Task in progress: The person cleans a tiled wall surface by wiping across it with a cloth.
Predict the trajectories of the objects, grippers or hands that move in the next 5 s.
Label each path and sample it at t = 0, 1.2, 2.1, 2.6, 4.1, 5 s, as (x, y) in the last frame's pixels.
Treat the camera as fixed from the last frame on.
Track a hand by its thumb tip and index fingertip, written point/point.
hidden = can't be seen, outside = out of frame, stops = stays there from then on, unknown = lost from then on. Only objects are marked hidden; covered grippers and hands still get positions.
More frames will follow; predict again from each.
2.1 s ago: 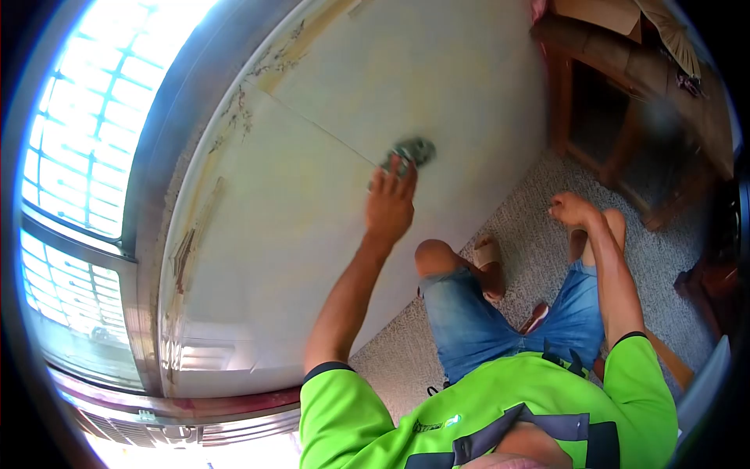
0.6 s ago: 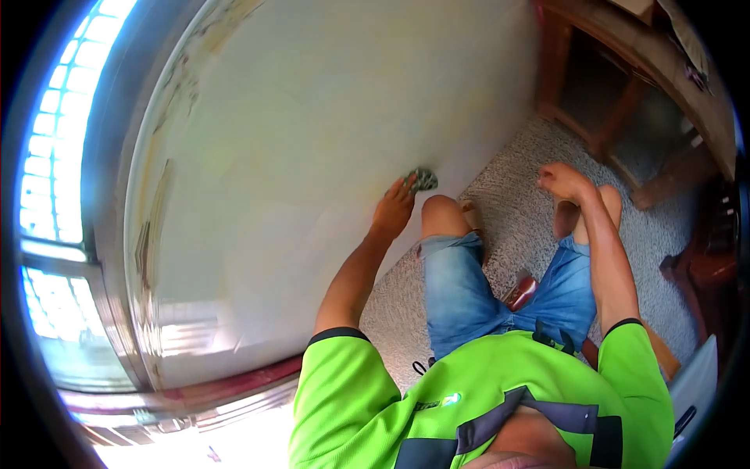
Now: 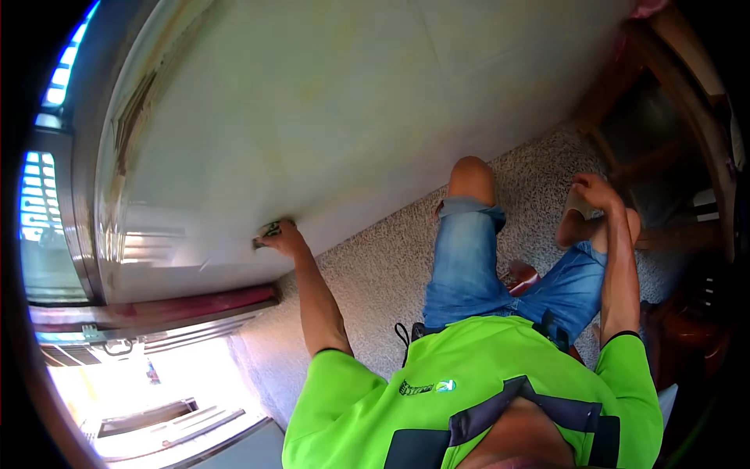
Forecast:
green and white patterned cloth: (273, 231) (464, 50) (528, 13) (544, 68) (557, 59) hidden
left hand: (280, 217)/(253, 224) (431, 42)/(446, 30) (518, 48)/(542, 25) (527, 84)/(545, 75) (539, 73)/(549, 64) unknown

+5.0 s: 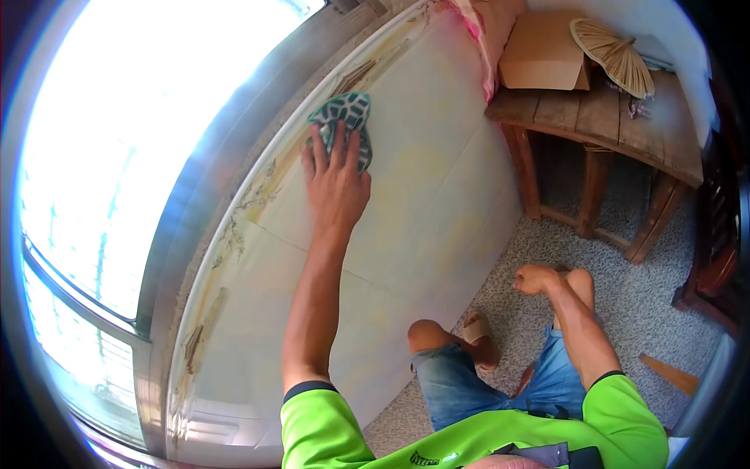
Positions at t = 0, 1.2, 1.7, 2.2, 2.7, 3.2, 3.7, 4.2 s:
green and white patterned cloth: (341, 129) (244, 253) (312, 129) (399, 49) (469, 118) (311, 201) (196, 364) (300, 409)
left hand: (360, 168)/(357, 130) (274, 276)/(254, 249) (331, 170)/(325, 130) (402, 80)/(406, 51) (465, 138)/(467, 128) (325, 242)/(321, 210) (220, 356)/(193, 357) (292, 400)/(297, 409)

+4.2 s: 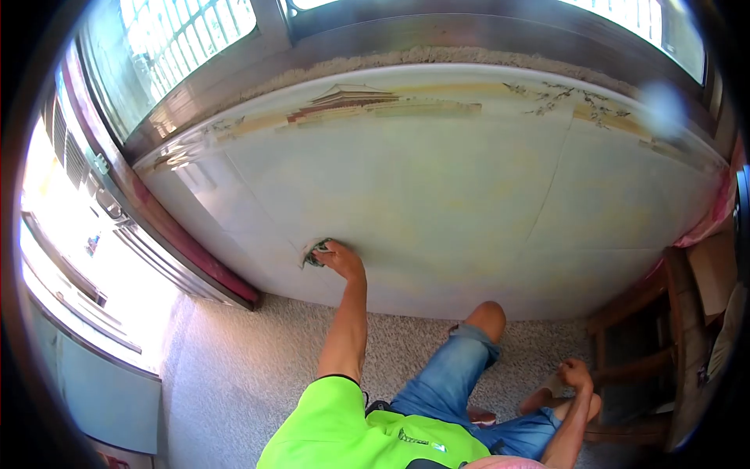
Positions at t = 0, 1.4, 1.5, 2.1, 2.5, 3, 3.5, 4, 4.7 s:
green and white patterned cloth: (319, 252) (343, 271) (304, 252) (438, 191) (575, 190) (634, 157) (614, 194) (591, 158) (675, 157)
left hand: (325, 239)/(313, 248) (337, 256)/(342, 255) (304, 238)/(300, 237) (467, 213)/(454, 188) (560, 219)/(584, 198) (606, 186)/(638, 169) (587, 206)/(615, 202) (560, 191)/(598, 172) (650, 183)/(677, 170)

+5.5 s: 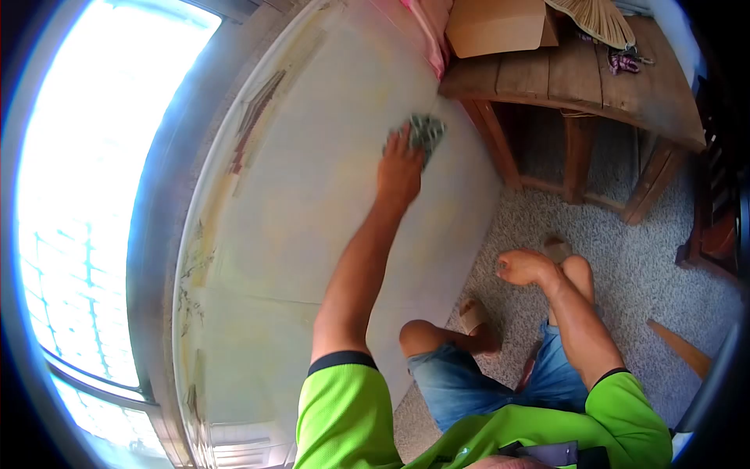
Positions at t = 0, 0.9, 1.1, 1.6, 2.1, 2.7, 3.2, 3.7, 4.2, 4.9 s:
green and white patterned cloth: (421, 136) (208, 301) (206, 253) (262, 107) (407, 57) (362, 190) (290, 304) (321, 296) (268, 454) (261, 428)
left hand: (415, 160)/(419, 142) (245, 316)/(216, 296) (244, 278)/(215, 252) (288, 146)/(276, 105) (413, 83)/(414, 61) (356, 226)/(365, 199) (301, 332)/(295, 311) (330, 322)/(319, 304) (261, 443)/(262, 451) (260, 416)/(260, 423)
right hand: (500, 272)/(504, 263) (504, 278)/(510, 273) (503, 278)/(508, 269) (499, 280)/(504, 272) (501, 267)/(508, 262) (496, 277)/(501, 269) (505, 280)/(510, 272) (510, 273)/(517, 271) (509, 277)/(514, 280) (513, 275)/(519, 269)

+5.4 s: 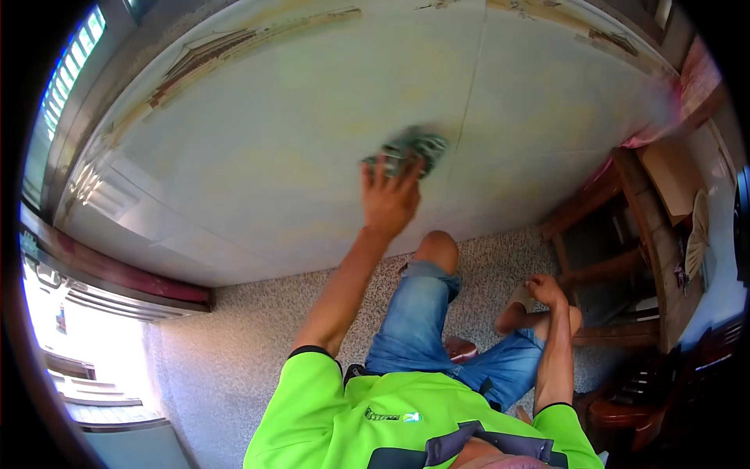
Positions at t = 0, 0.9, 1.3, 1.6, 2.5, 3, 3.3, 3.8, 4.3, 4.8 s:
green and white patterned cloth: (409, 154) (342, 96) (206, 134) (417, 87) (264, 211) (277, 141) (287, 151) (293, 139) (389, 82) (160, 114)
left hand: (414, 183)/(420, 156) (374, 132)/(363, 95) (257, 122)/(210, 117) (422, 136)/(429, 96) (292, 196)/(262, 209) (338, 140)/(283, 127) (350, 150)/(291, 136) (349, 141)/(300, 126) (435, 124)/(418, 82) (208, 99)/(162, 94)

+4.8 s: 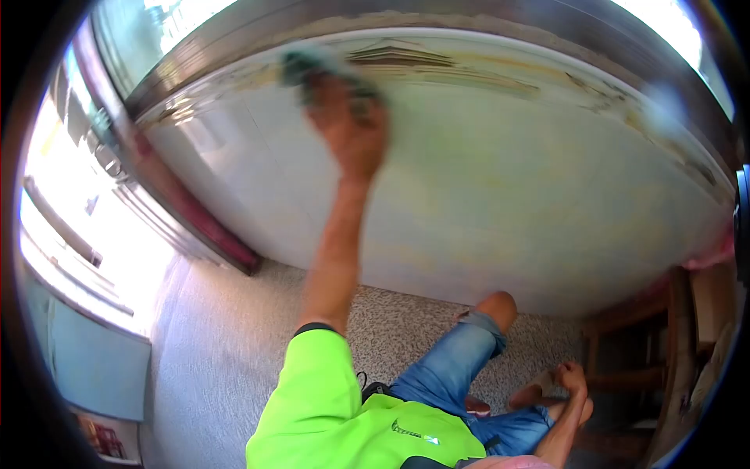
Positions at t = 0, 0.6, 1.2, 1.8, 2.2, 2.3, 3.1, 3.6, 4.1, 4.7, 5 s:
green and white patterned cloth: (326, 87) (369, 166) (549, 241) (280, 211) (364, 244) (365, 231) (524, 253) (475, 89) (633, 216) (568, 272) (619, 236)
left hand: (374, 97)/(336, 70) (410, 171)/(374, 156) (526, 255)/(548, 244) (290, 197)/(285, 199) (360, 230)/(358, 229) (371, 209)/(356, 215) (503, 266)/(523, 257) (505, 137)/(504, 96) (610, 234)/(634, 227) (550, 272)/(563, 272) (596, 250)/(616, 247)

